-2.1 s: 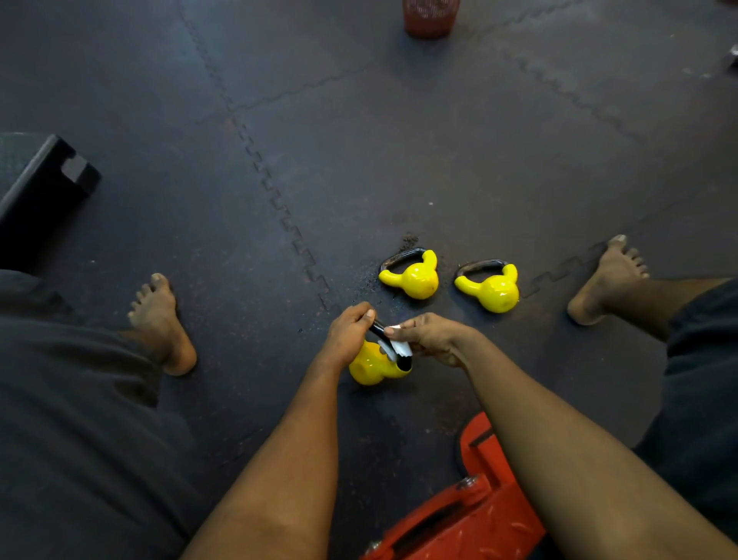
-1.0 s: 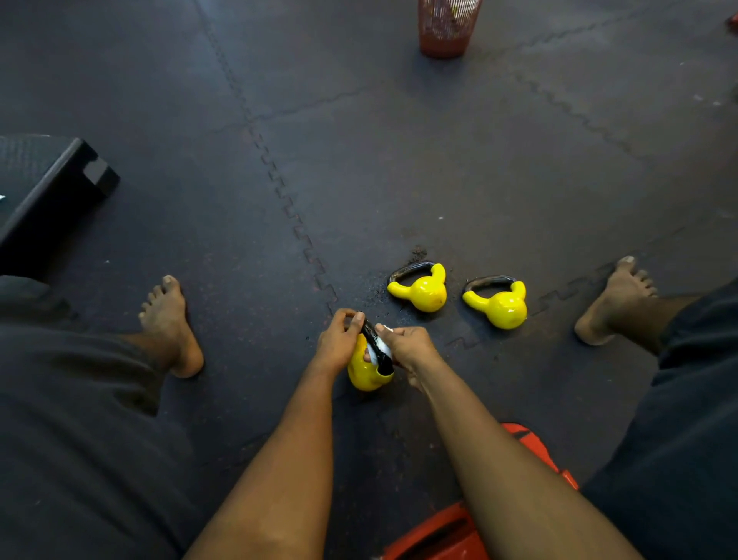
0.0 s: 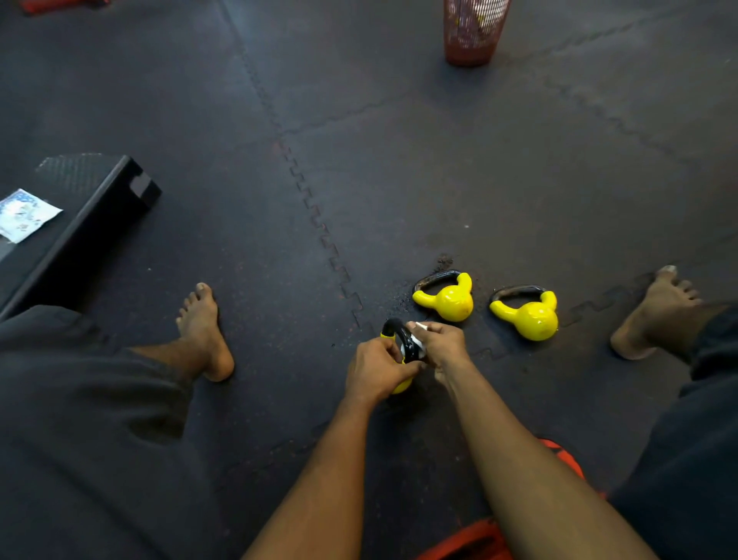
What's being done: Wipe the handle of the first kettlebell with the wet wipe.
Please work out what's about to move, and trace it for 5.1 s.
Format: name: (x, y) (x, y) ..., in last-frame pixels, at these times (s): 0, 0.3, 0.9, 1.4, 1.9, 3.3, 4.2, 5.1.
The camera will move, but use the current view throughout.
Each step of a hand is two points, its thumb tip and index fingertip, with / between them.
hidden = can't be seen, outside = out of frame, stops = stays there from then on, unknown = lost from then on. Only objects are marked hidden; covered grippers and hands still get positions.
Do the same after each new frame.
yellow kettlebell with black handle: (400, 350) (384, 360) (364, 365) (366, 371) (371, 366) (371, 363) (383, 366) (375, 364)
white wet wipe: (419, 335) (420, 347) (383, 347) (391, 369) (394, 352) (404, 357) (398, 342) (399, 347)
left hand: (421, 364)/(395, 366) (380, 351)/(366, 353) (342, 366)/(344, 350) (334, 359)/(348, 346) (342, 351)/(348, 346) (349, 346)/(352, 338) (373, 340)/(381, 332) (355, 346)/(369, 332)
right hand: (407, 326)/(409, 329) (421, 326)/(421, 332) (376, 352)/(376, 340) (381, 376)/(377, 358) (377, 346)/(389, 345) (403, 353)/(402, 352) (402, 354)/(388, 342) (392, 370)/(381, 351)

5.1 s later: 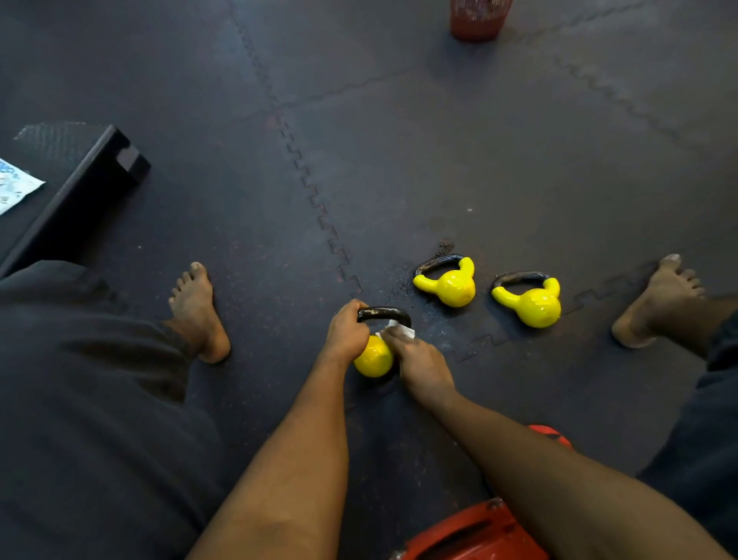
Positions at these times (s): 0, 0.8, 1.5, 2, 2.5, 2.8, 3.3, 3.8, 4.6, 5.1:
white wet wipe: (399, 331) (396, 331) (391, 308) (395, 350) (407, 330) (401, 347) (406, 333) (402, 352) (399, 320) (416, 350)
left hand: (355, 330)/(369, 316) (349, 333)/(363, 318) (345, 333)/(357, 322) (338, 344)/(352, 336) (354, 337)/(366, 325) (343, 342)/(362, 327) (360, 340)/(365, 326) (341, 344)/(361, 330) (355, 338)/(363, 327) (360, 344)/(375, 332)
right hand: (392, 355)/(381, 335) (400, 355)/(380, 335) (395, 328)/(386, 306) (392, 361)/(381, 345) (395, 336)/(397, 326) (395, 356)/(388, 348) (398, 337)/(399, 328) (395, 359)/(390, 355) (399, 327)/(394, 311) (405, 353)/(402, 350)

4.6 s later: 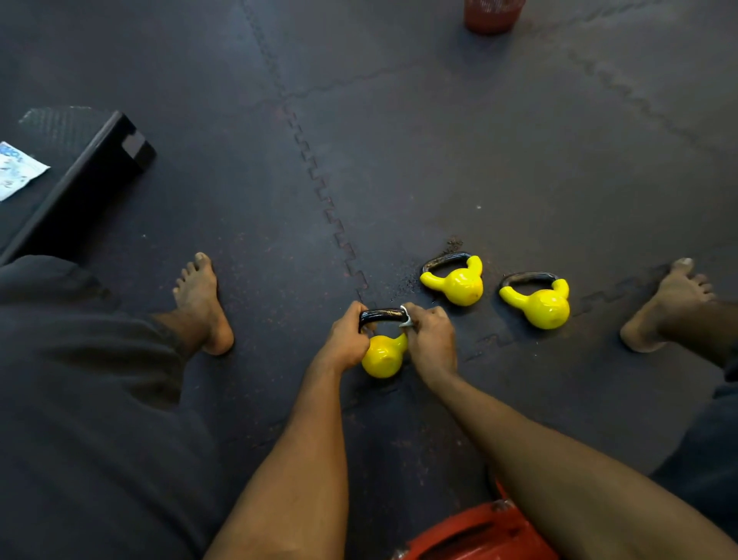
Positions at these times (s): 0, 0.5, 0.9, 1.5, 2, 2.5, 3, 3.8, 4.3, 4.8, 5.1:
yellow kettlebell with black handle: (383, 349) (385, 355) (385, 351) (383, 349) (386, 355) (381, 348) (390, 351) (388, 345) (394, 345) stops
white wet wipe: (406, 318) (423, 348) (402, 318) (386, 312) (414, 335) (380, 315) (412, 327) (391, 305) hidden hidden hidden
left hand: (361, 334)/(370, 323) (366, 341)/(381, 329) (363, 336)/(371, 326) (364, 339)/(363, 326) (369, 345)/(368, 337) (366, 344)/(360, 333) (372, 337)/(370, 329) (368, 340)/(366, 329) (381, 334)/(378, 322) (387, 333)/(386, 319) (387, 333)/(384, 318)
right hand: (406, 324)/(401, 308) (411, 351)/(409, 348) (402, 326)/(400, 315) (393, 320)/(383, 301) (405, 344)/(403, 336) (387, 324)/(383, 307) (402, 339)/(402, 326) (384, 310)/(386, 302) (414, 299)/(410, 302) (418, 294)/(417, 308) (412, 295)/(410, 308)

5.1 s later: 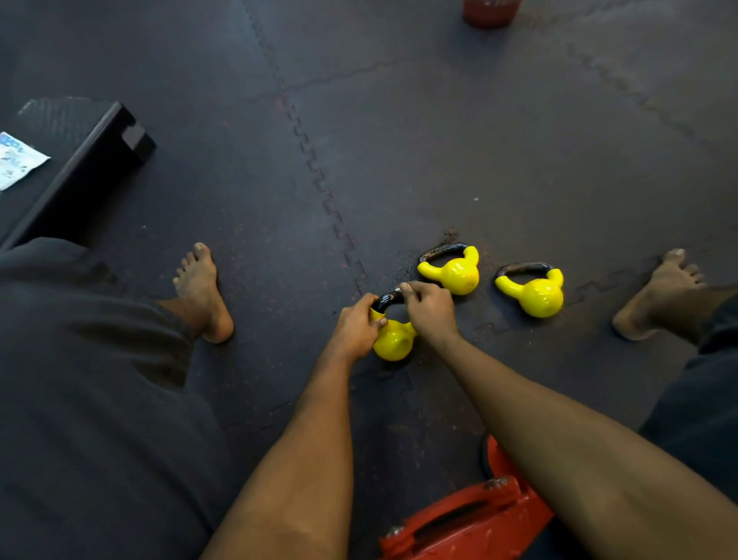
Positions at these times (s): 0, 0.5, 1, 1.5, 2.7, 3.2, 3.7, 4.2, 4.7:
yellow kettlebell with black handle: (393, 334) (395, 335) (400, 337) (392, 334) (401, 335) (399, 334) (396, 329) (352, 299) (327, 281)
white wet wipe: hidden hidden hidden hidden (402, 298) (405, 301) (397, 286) (391, 274) (367, 271)
left hand: (385, 320)/(381, 306) (390, 324)/(380, 306) (392, 326)/(389, 307) (388, 322)/(388, 302) (407, 329)/(386, 320) (401, 326)/(382, 316) (386, 312)/(375, 303) (332, 284)/(325, 278) (309, 276)/(302, 285)
right hand: (409, 283)/(407, 297) (397, 281)/(400, 301) (408, 293)/(407, 312) (411, 293)/(404, 303) (406, 298)/(402, 295) (406, 285)/(409, 291) (414, 320)/(415, 311) (371, 275)/(373, 275) (360, 278)/(364, 258)

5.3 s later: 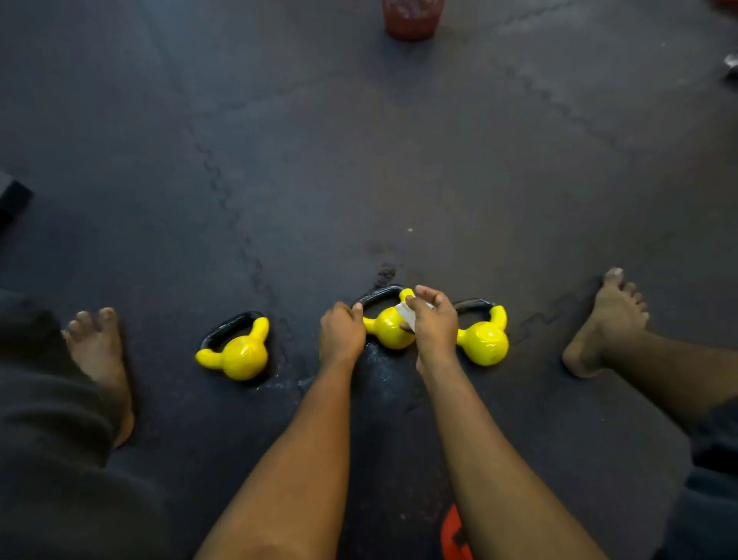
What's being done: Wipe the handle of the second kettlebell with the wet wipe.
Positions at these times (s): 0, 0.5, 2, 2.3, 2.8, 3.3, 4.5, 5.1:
yellow kettlebell with black handle: (389, 321) (394, 326) (330, 364) (336, 366) (334, 371) (338, 370) (347, 376) (335, 373)
white wet wipe: (407, 312) (427, 324) (354, 350) (360, 350) (356, 358) (370, 340) (376, 341) (368, 332)
left hand: (355, 304)/(350, 317) (367, 314)/(347, 311) (302, 367)/(291, 351) (309, 366)/(301, 347) (306, 371)/(298, 352) (312, 371)/(305, 354) (337, 383)/(325, 373) (309, 377)/(298, 352)
right hand: (407, 300)/(413, 291) (419, 327)/(418, 318) (355, 349)/(360, 334) (349, 350)/(360, 341) (346, 358)/(355, 344) (352, 347)/(365, 330) (359, 342)/(372, 334) (356, 346)/(359, 322)

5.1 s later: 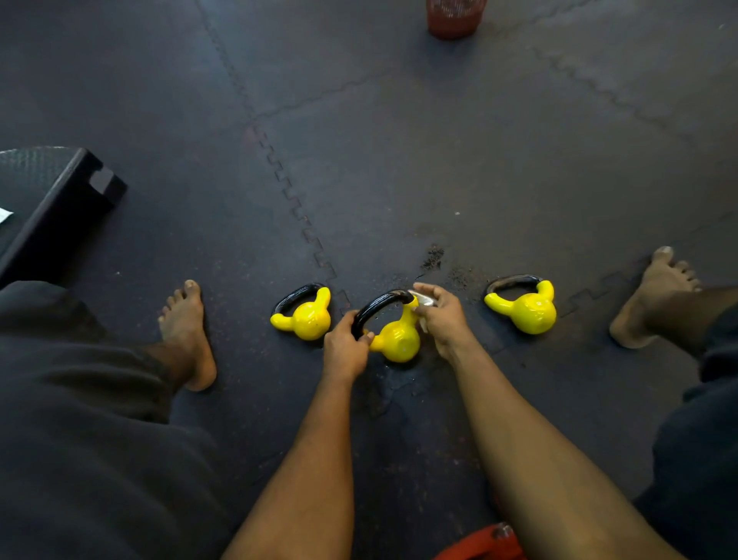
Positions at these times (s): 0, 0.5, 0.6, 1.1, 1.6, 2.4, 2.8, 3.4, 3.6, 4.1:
white wet wipe: (422, 298) (405, 296) (403, 298) (417, 306) (425, 308) (425, 317) (425, 316) (419, 330) (419, 324) (422, 318)
left hand: (371, 334)/(360, 313) (380, 330)/(367, 311) (381, 329)/(368, 310) (385, 330)/(376, 307) (384, 328)/(378, 304) (385, 330)/(381, 311) (388, 330)/(384, 309) (369, 334)/(369, 316) (370, 332)/(367, 313) (377, 335)/(372, 319)
right hand: (412, 311)/(414, 290) (405, 298)/(416, 284) (410, 294)/(416, 285) (413, 304)/(431, 294) (414, 308)/(423, 301) (413, 313)/(420, 311) (413, 311)/(419, 313) (409, 332)/(405, 315) (405, 323)/(407, 314) (408, 312)/(418, 316)

